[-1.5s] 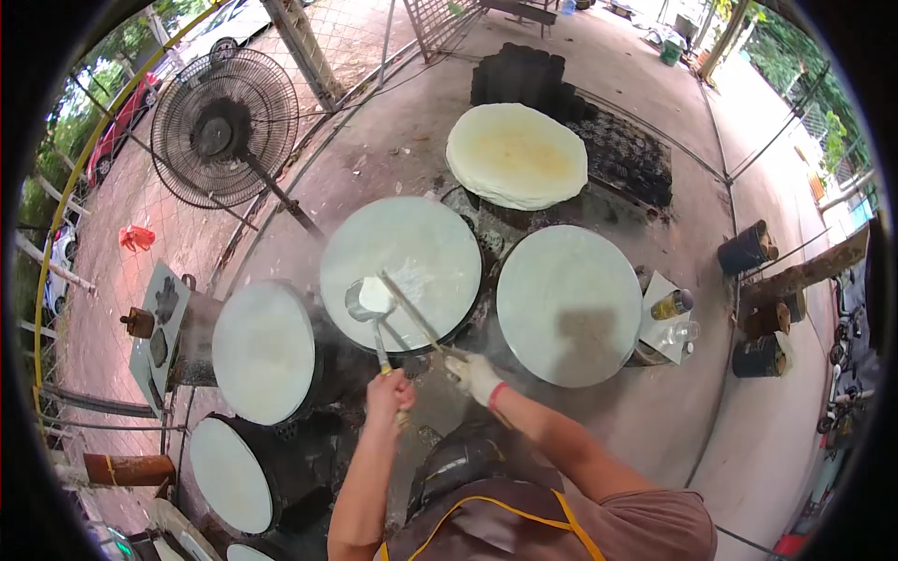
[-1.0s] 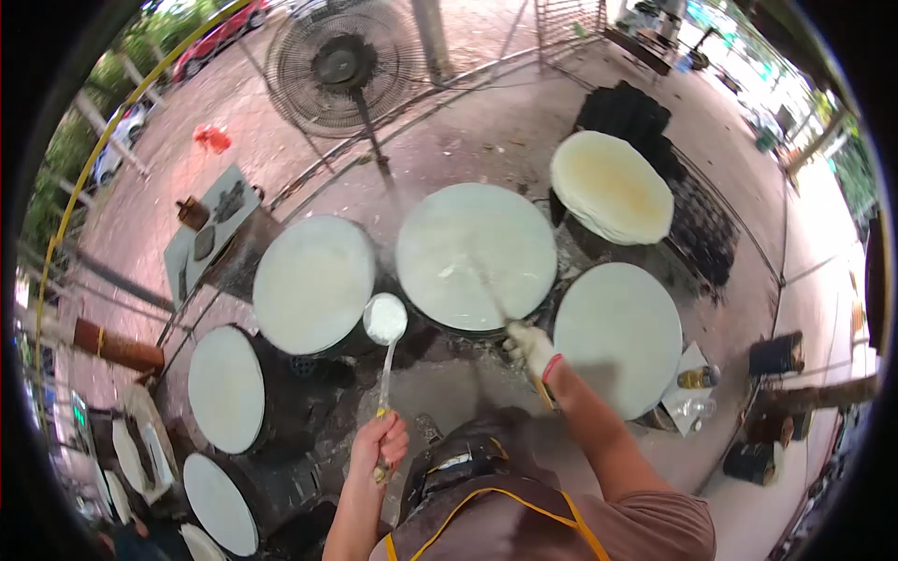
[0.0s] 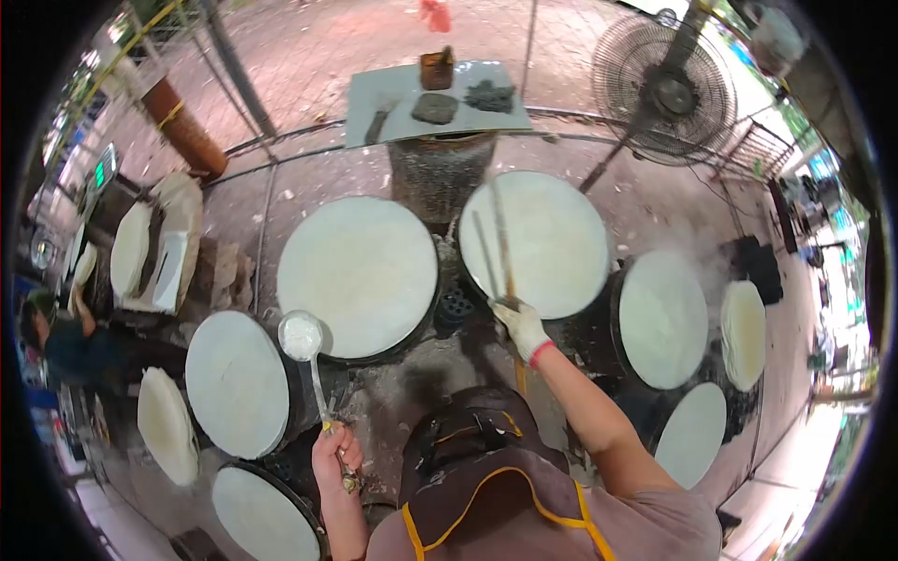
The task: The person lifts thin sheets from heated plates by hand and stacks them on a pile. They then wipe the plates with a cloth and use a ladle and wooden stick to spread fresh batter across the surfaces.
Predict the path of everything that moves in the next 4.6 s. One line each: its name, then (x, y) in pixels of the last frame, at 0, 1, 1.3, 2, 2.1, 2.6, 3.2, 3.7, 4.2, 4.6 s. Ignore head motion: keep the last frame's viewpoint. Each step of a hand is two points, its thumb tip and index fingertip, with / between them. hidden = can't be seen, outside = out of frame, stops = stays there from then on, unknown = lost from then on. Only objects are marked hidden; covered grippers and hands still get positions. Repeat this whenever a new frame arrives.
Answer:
metal ladle: (310, 356) (279, 392) (265, 399) (247, 402) (246, 404) (266, 383) (556, 294) (680, 303) (648, 291) (528, 323)
long wooden spreading stick: (509, 288) (441, 279) (426, 272) (390, 228) (380, 223) (438, 246) (774, 331) (767, 325) (743, 337) (605, 314)
thin round pale sheet: (358, 276) (358, 276) (352, 274) (330, 257) (322, 254) (368, 255) (706, 335) (776, 322) (744, 333) (744, 333)
left hand: (336, 430)/(339, 429) (311, 451)/(313, 447) (299, 454)/(300, 451) (283, 460)/(284, 457) (282, 461)/(283, 457) (299, 442)/(300, 455) (541, 372)/(543, 369) (666, 360)/(663, 374) (644, 363)/(642, 364) (532, 393)/(535, 396)
right hand: (497, 303)/(495, 303) (425, 289)/(437, 281) (409, 283)/(415, 280) (377, 211)/(379, 216) (368, 201)/(370, 207) (415, 256)/(424, 259) (764, 337)/(760, 327) (773, 335)/(772, 333) (742, 341)/(742, 339) (610, 335)/(606, 322)

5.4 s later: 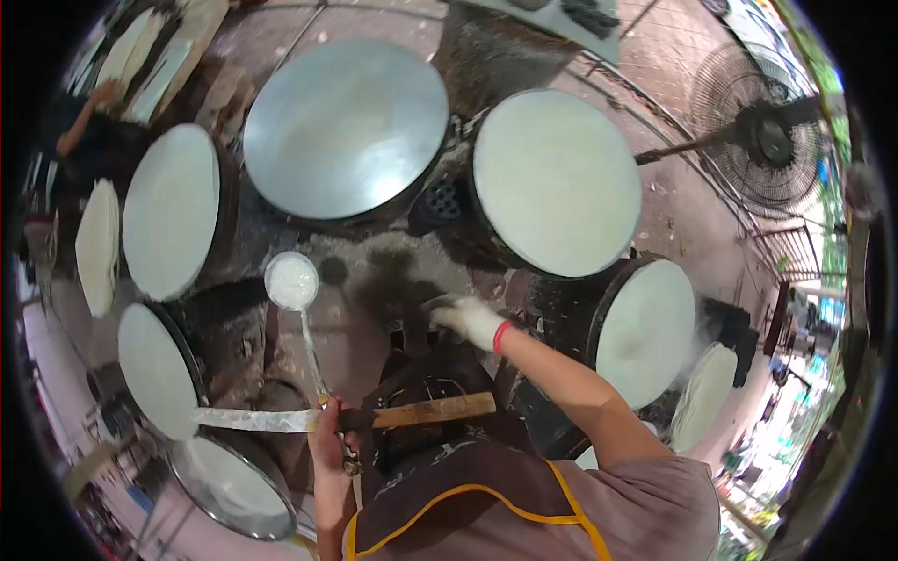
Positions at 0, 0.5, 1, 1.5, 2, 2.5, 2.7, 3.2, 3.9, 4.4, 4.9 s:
metal ladle: (302, 309) (302, 332) (302, 340) (305, 335) (311, 331) (328, 325) (332, 313) (373, 281) (324, 228) (336, 195) (416, 213)
long wooden spreading stick: (348, 418) (330, 408) (328, 409) (330, 405) (337, 406) (352, 417) (359, 422) (386, 414) (338, 363) (328, 340) (377, 346)
thin round pale sheet: (557, 182) (557, 182) (557, 182) (557, 182) (557, 182) (557, 182) (557, 182) (564, 180) (675, 97) (577, 194) (553, 198)
left hand: (329, 400)/(334, 401) (319, 396)/(325, 397) (318, 397)/(323, 398) (321, 395)/(325, 395) (327, 394)/(333, 394) (335, 401)/(342, 407) (338, 405)/(346, 406) (363, 393)/(373, 390) (315, 338)/(322, 338) (307, 310)/(319, 313) (365, 312)/(372, 318)
right hand: (437, 315)/(432, 310) (494, 251)/(486, 250) (483, 239)/(476, 238) (480, 239)/(474, 238) (478, 240)/(472, 240) (485, 266)/(484, 267) (495, 290)/(498, 277) (526, 238)/(529, 223) (745, 150)/(743, 145) (544, 263)/(545, 258) (590, 284)/(583, 279)

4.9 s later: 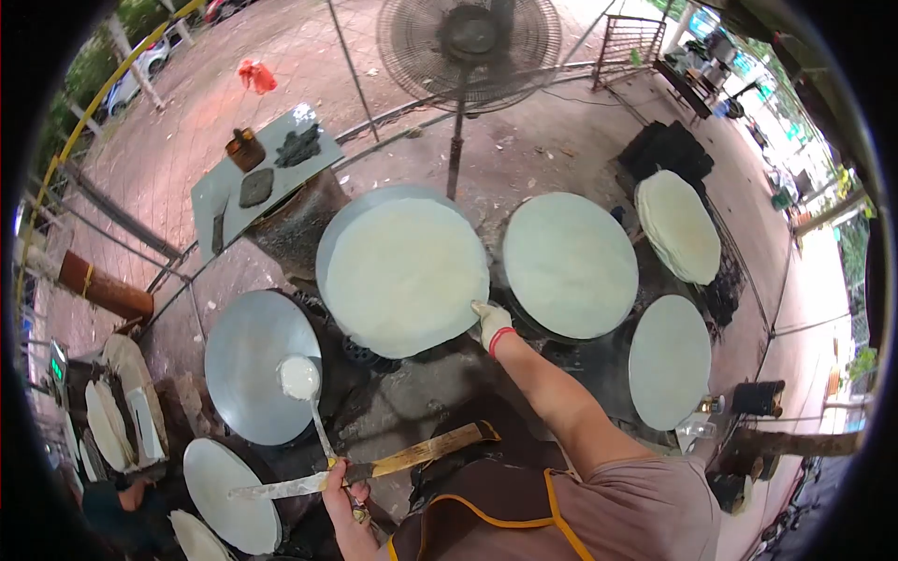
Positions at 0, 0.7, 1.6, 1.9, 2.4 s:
metal ladle: (310, 398) (486, 298) (470, 371) (406, 492) outside
long wooden spreading stick: (359, 473) (509, 381) (526, 438) (486, 510) outside
thin round pale sheet: (407, 275) (747, 207) (678, 224) stops
left hand: (336, 462)/(343, 462) (493, 371)/(495, 386) (514, 431)/(516, 433) (477, 506)/(483, 506) outside
right hand: (476, 298)/(474, 298) (758, 177)/(758, 171) (668, 244)/(670, 236) (519, 335)/(503, 324) outside

